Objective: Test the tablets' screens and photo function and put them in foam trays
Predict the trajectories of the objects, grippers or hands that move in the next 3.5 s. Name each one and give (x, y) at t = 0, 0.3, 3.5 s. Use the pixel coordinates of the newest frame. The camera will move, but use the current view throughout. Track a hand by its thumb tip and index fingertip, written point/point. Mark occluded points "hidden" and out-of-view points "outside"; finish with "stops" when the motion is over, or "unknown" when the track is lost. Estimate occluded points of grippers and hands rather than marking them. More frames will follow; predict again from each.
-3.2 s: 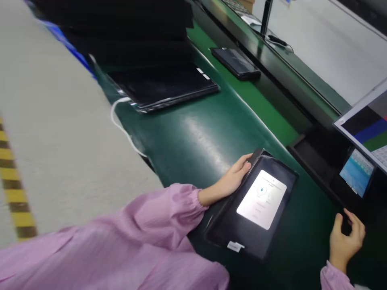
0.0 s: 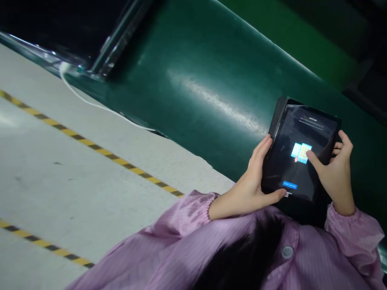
left hand: (285, 193)/(271, 137) (287, 188)/(268, 137) (254, 159)/(258, 142)
right hand: (309, 153)/(341, 132) (340, 151)/(330, 144) (334, 179)/(358, 165)

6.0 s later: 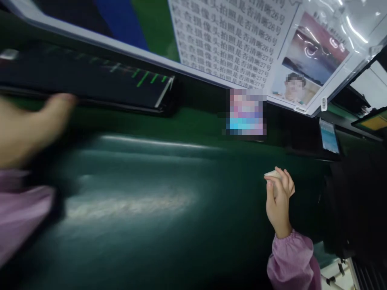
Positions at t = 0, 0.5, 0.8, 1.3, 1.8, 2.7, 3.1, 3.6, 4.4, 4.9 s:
black tablet in protective film: (91, 74) (102, 83) (141, 85) (180, 154) (217, 185) (215, 185) (207, 190) (198, 194) (200, 192) (208, 187)
small white sponge block: (274, 176) (273, 182) (277, 183) (277, 185) (280, 182) stops
right hand: (270, 182)/(263, 180) (279, 189)/(265, 184) (285, 190)/(270, 184) (279, 200)/(269, 197) (226, 177)/(245, 146) (243, 165)/(245, 152) (241, 166)/(246, 152) (237, 167)/(240, 153) (237, 168)/(239, 151) (225, 189)/(243, 159)

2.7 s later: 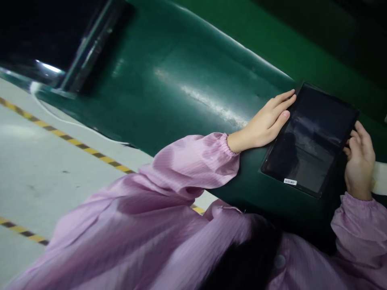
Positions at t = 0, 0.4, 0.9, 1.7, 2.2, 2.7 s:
black tablet in protective film: (311, 139) (304, 140) (299, 140) (301, 139) (307, 139) (309, 138)
right hand: (352, 137)/(356, 123) (350, 137)/(354, 124) (346, 136)/(348, 121) (346, 136)/(348, 120) (329, 150)/(350, 130) (320, 144)/(352, 126)

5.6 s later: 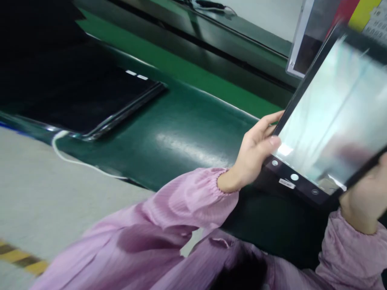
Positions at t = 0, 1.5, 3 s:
black tablet in protective film: (330, 117) (281, 158) (290, 151)
small white sponge block: hidden (313, 170) (346, 180)
left hand: (283, 139)/(288, 114) (274, 187)/(259, 145) (282, 164)/(288, 133)
right hand: outside/(357, 123) (302, 177)/(323, 172) (344, 237)/(344, 229)

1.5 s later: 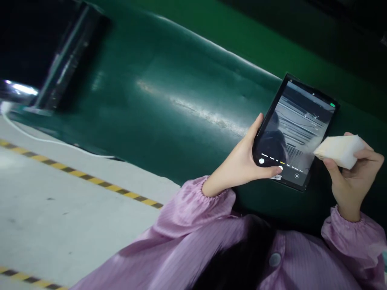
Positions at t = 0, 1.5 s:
black tablet in protective film: (295, 131) (307, 118)
small white sponge block: (340, 151) (378, 160)
left hand: (285, 170)/(264, 110) (295, 135)/(308, 90)
right hand: (324, 161)/(358, 157) (358, 217)/(361, 211)

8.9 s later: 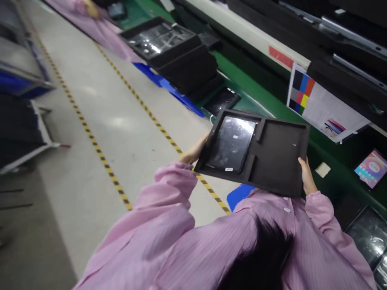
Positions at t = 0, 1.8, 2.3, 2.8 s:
black foam tray: (254, 153) (259, 141) (267, 151) (263, 150)
black tablet with dark screen: (232, 144) (241, 136) (247, 143) (245, 140)
black tablet with dark screen: hidden (277, 144) (287, 157) (287, 157)
left hand: (210, 133)/(221, 142) (207, 132)/(217, 134) (233, 121)/(242, 132) (238, 123)/(247, 124)
right hand: (299, 157)/(300, 150) (349, 187)/(344, 179) (314, 144)/(309, 150) (312, 147)/(315, 151)

